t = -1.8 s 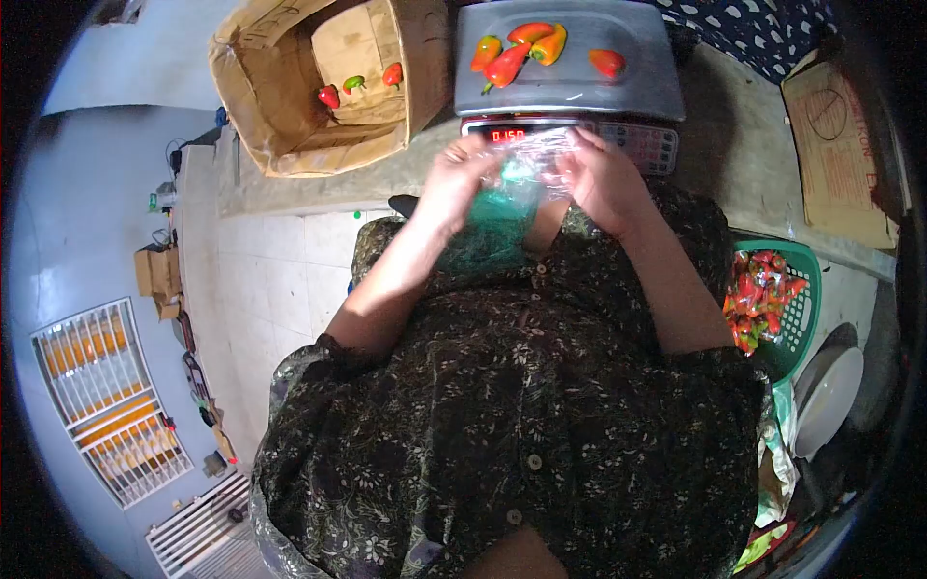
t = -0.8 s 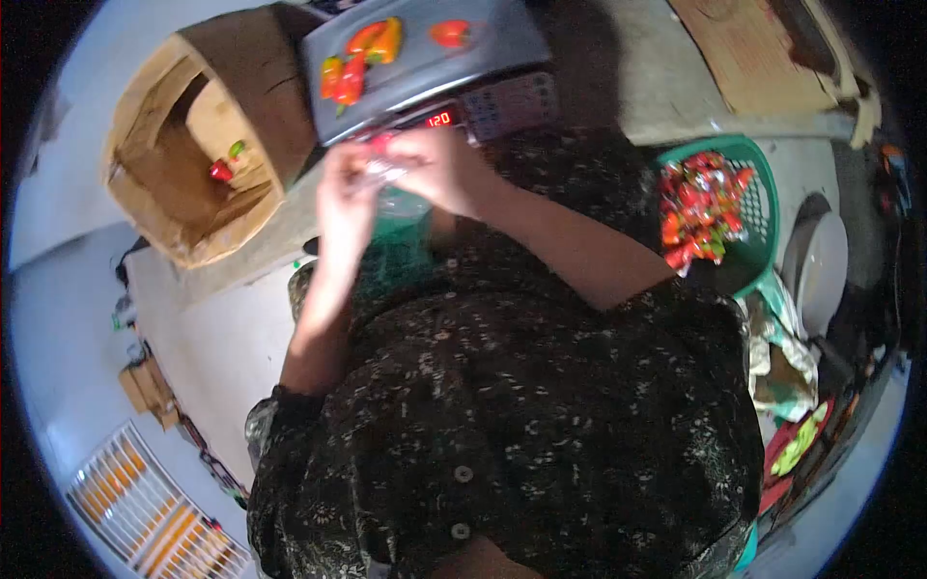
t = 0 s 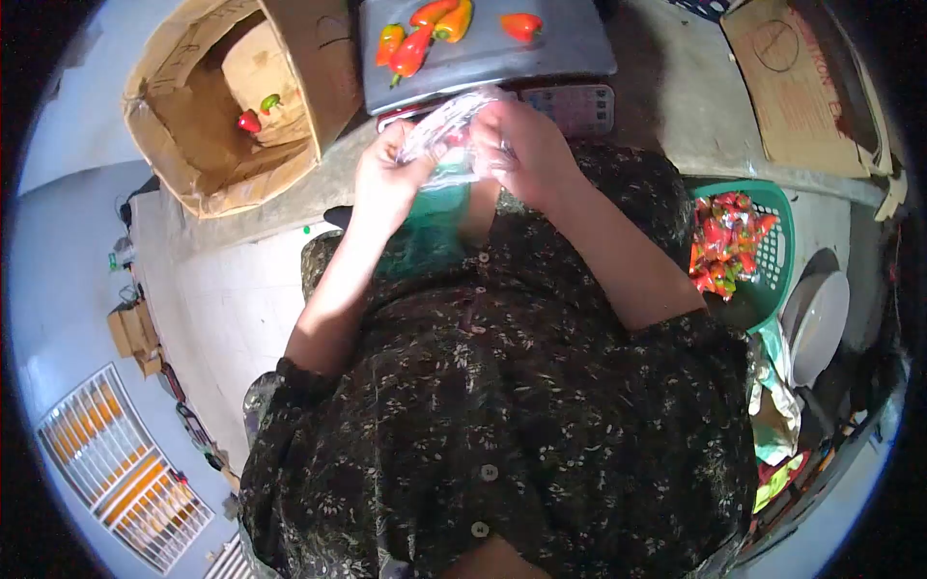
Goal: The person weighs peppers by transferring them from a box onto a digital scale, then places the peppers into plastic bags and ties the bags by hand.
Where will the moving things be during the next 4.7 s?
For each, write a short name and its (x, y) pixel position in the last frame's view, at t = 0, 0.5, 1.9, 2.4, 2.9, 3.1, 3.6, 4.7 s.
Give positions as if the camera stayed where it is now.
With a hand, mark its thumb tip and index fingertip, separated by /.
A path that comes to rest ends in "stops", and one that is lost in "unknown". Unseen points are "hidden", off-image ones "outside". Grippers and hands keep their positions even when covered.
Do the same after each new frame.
clear plastic bag: (453, 138) (472, 125) (468, 100) (441, 124) (473, 136) (476, 133) (487, 138) (497, 114)
long red pepper: (410, 54) (410, 54) (408, 101) (455, 130) (487, 151) (488, 149) (491, 157) (476, 129)
small orange-green pepper: (388, 45) (388, 45) (443, 72) hidden hidden hidden hidden hidden
yellow-orange pepper: (455, 20) (455, 20) (455, 20) (455, 20) (477, 21) (440, 17) (469, 107) (518, 123)
short red-orange pepper: (521, 26) (521, 26) (521, 26) (521, 26) (521, 26) (521, 26) (521, 26) (497, 34)
left hand: (441, 151)/(431, 138) (450, 157)/(460, 151) (430, 72)/(449, 45) (478, 177)/(466, 149) (483, 43)/(461, 13) (448, 34)/(442, 18) (469, 131)/(483, 93) (508, 51)/(515, 20)
right hand: (474, 143)/(483, 140) (508, 69)/(505, 63) (499, 93)/(480, 58) (463, 158)/(444, 143) (508, 126)/(475, 103) (510, 124)/(481, 95) (499, 116)/(482, 74) (534, 78)/(514, 44)

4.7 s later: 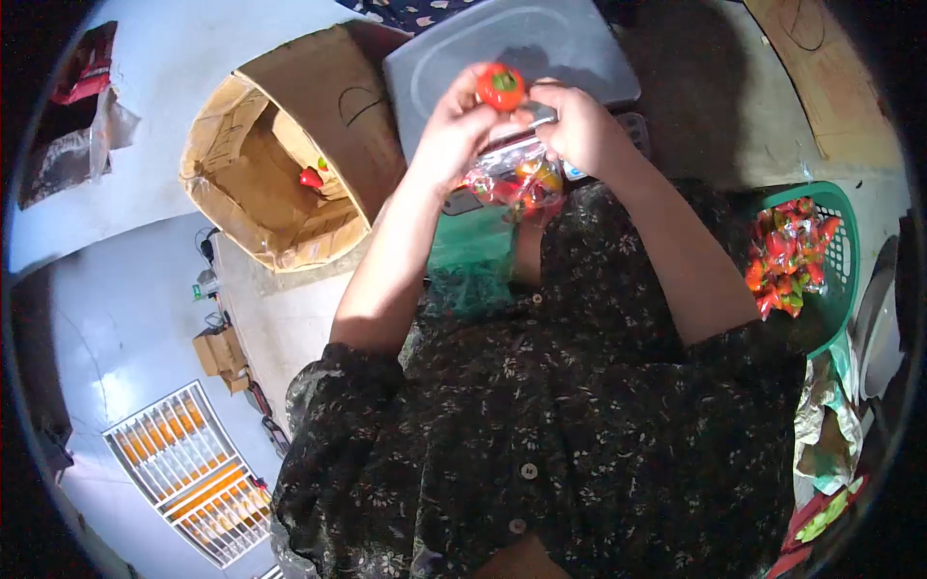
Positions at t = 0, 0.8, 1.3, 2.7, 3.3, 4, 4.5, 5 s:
clear plastic bag: (516, 174) (371, 326) (392, 354) (442, 293) (446, 299) (454, 276) (444, 286) (450, 307)
long red pepper: (500, 190) hidden hidden hidden hidden hidden (455, 324) hidden
yellow-orange pepper: (539, 178) (477, 291) (431, 371) (478, 310) (481, 317) (485, 325) (453, 299) hidden
short red-orange pepper: (500, 88) (450, 259) (423, 360) hidden hidden hidden hidden hidden
left hand: (505, 114)/(509, 75) (390, 333)/(281, 246) (378, 322)/(391, 313) (439, 309)/(442, 279) (426, 303)/(428, 304) (459, 284)/(472, 283) (411, 239)/(430, 241) (471, 328)/(485, 311)
right hand: (546, 129)/(520, 95) (373, 316)/(319, 294) (400, 369)/(370, 305) (477, 319)/(478, 290) (465, 310)/(463, 291) (454, 313)/(445, 274) (458, 317)/(452, 299) (473, 318)/(471, 314)

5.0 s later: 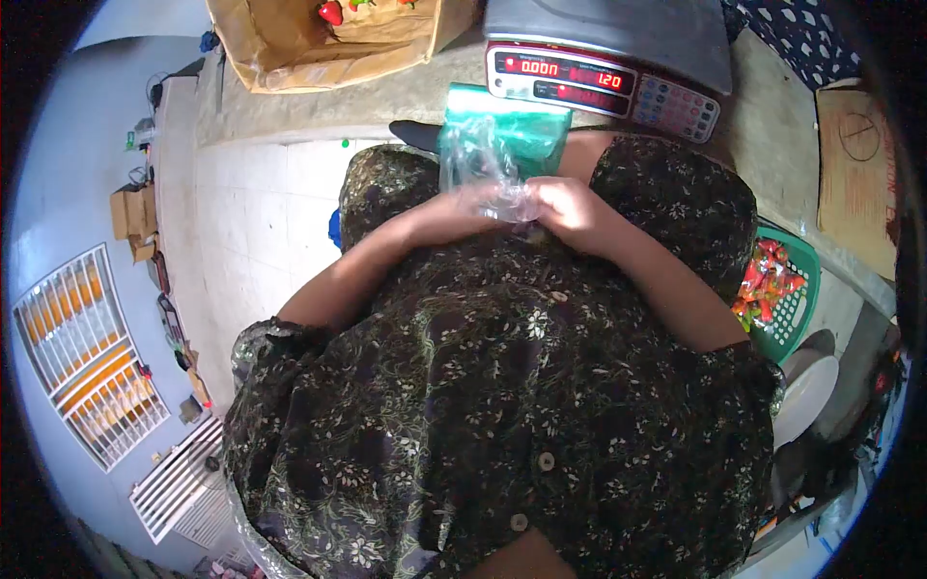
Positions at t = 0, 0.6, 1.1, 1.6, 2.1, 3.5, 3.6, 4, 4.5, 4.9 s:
clear plastic bag: (495, 181) (505, 175) (538, 141) (570, 147) (560, 150) (542, 141) (545, 142) (579, 163) (571, 141) (568, 139)
long red pepper: hidden hidden hidden (531, 207) (547, 163) hidden hidden hidden hidden hidden
left hand: (516, 213)/(531, 202) (538, 213)/(546, 196) (574, 180)/(580, 169) (605, 107)/(604, 99) (524, 180)/(520, 128) (569, 179)/(573, 174) (565, 182)/(571, 175) (608, 129)/(602, 110) (554, 163)/(554, 117) (503, 161)/(493, 90)
right hand: (526, 201)/(516, 198) (538, 177)/(531, 180) (561, 139)/(548, 116) (533, 204)/(508, 184) (561, 152)/(541, 149) (539, 204)/(523, 160) (538, 246)/(506, 196) (515, 190)/(499, 168) (586, 95)/(583, 92) (593, 93)/(586, 117)

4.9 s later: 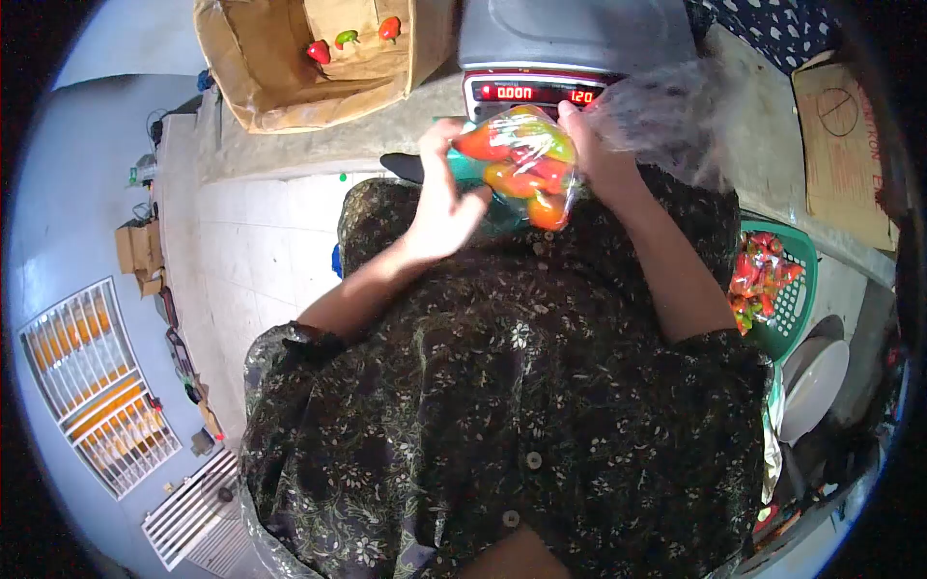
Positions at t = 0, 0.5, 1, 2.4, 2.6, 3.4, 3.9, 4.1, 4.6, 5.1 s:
clear plastic bag: (539, 159) (562, 160) (564, 166) (557, 269) (543, 233) (504, 205) (448, 228) (519, 176) (398, 138) (497, 176)
left hand: (480, 186)/(464, 122) (492, 185)/(492, 149) (493, 202)/(521, 184) (484, 218)/(477, 210) (491, 192)/(498, 173) (469, 160)/(467, 146) (514, 190)/(504, 181) (470, 150)/(471, 150) (501, 184)/(505, 189) (449, 153)/(440, 145)
right hand: (558, 113)/(557, 136) (572, 103)/(568, 108) (547, 133)/(537, 152) (502, 243)/(502, 263) (517, 184)/(485, 184) (543, 94)/(481, 161) (581, 74)/(531, 166) (523, 122)/(499, 152) (571, 69)/(509, 147) (494, 128)/(468, 125)

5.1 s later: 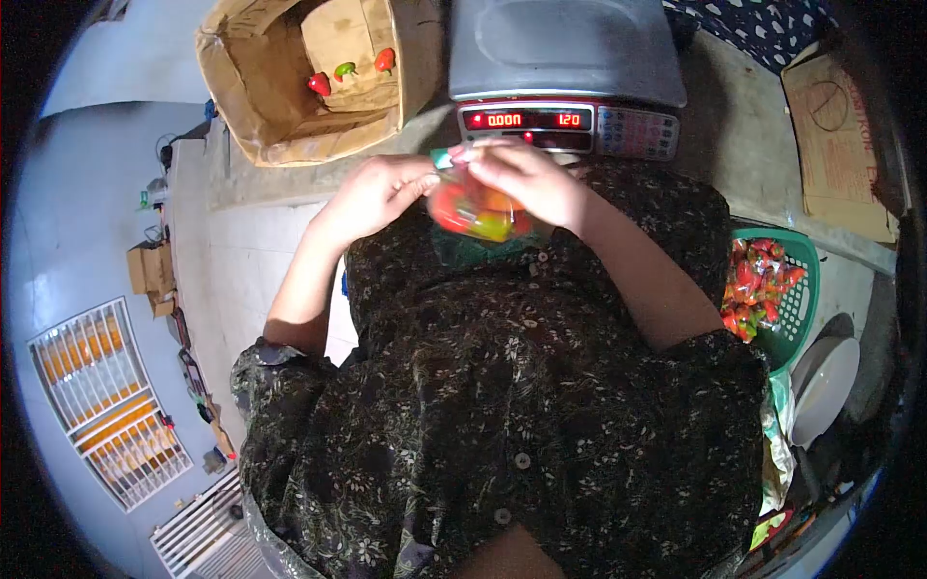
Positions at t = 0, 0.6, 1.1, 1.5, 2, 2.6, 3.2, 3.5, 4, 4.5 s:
clear plastic bag: (481, 207) (413, 214) (488, 175) (458, 232) (485, 223) (462, 189) (452, 205) (472, 206) (481, 204) (482, 201)
left hand: (436, 187)/(428, 180) (475, 206)/(483, 190) (454, 173)/(464, 189) (488, 213)/(486, 201) (444, 198)/(450, 190) (445, 190)/(441, 183) (445, 223)/(442, 204) (459, 237)/(457, 222) (461, 235)/(472, 219) (461, 233)/(463, 209)
right hand: (473, 163)/(453, 160) (524, 159)/(482, 212) (493, 155)/(472, 160) (557, 110)/(536, 199) (500, 148)/(490, 189) (474, 223)/(459, 186) (476, 274)/(457, 230) (470, 281)/(476, 252) (469, 271)/(473, 240) (456, 276)/(460, 219)

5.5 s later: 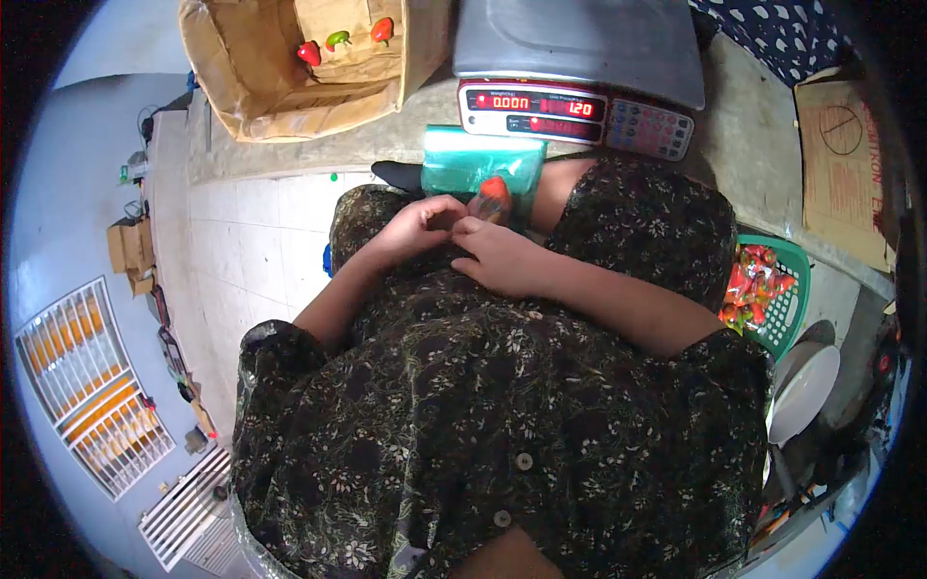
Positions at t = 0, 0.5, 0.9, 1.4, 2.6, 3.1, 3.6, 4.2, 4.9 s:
clear plastic bag: (491, 201) (487, 185) (474, 212) (789, 287) hidden hidden hidden hidden hidden
small green pepper: (338, 39) (338, 39) (338, 39) (338, 39) hidden (393, 20) (463, 23) (616, 61) hidden
left hand: (451, 236)/(466, 220) (459, 224)/(461, 214) (466, 206)/(471, 206) (432, 168)/(431, 162) (316, 46)/(299, 32) (394, 35)/(388, 18) outside (517, 42)/outside (442, 53)/(444, 21)
right hand: (455, 266)/(460, 247) (468, 227)/(459, 219) (460, 218)/(458, 189) (820, 253)/(830, 265) (387, 98)/(408, 83) (392, 78)/(413, 64) outside/(568, 9) (651, 31)/(593, 7) (579, 44)/outside

